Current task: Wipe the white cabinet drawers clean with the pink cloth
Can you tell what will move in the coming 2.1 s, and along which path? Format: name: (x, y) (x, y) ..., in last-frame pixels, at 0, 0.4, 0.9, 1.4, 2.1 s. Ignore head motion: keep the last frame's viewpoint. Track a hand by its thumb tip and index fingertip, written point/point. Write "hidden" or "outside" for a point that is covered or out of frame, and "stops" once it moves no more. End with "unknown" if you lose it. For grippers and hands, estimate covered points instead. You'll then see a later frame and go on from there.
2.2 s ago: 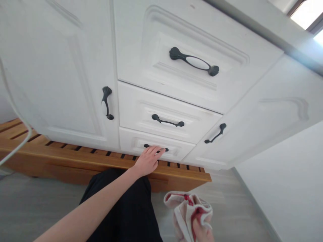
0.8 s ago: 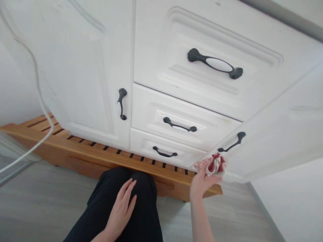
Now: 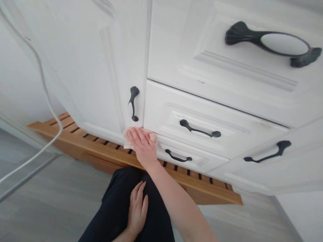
pink and white cloth: (137, 138) (171, 156) (206, 175) (154, 137) (148, 156)
right hand: (138, 145)/(130, 134) (176, 160)/(164, 151) (212, 181)/(202, 170) (151, 141)/(145, 134) (145, 160)/(141, 156)

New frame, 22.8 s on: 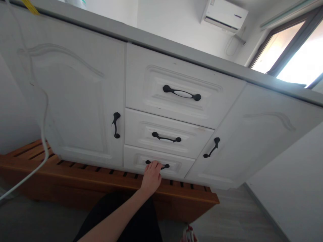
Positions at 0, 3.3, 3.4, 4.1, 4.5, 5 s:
pink and white cloth: hidden hidden (143, 151) (174, 168) (178, 206) (136, 151)
white drawer with black handle: (157, 164) hidden (139, 196) (139, 202) stops

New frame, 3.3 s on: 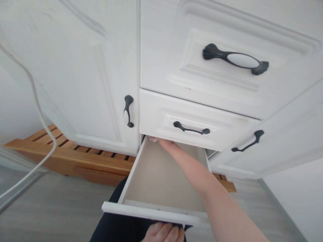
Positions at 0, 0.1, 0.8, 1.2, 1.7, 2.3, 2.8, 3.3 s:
pink and white cloth: hidden (159, 140) (194, 160) (205, 203) (151, 140) (147, 152) (144, 177) (154, 147)
white drawer with black handle: hidden (166, 197) (169, 200) (169, 199) (167, 203) (165, 206) (170, 204) (167, 205)

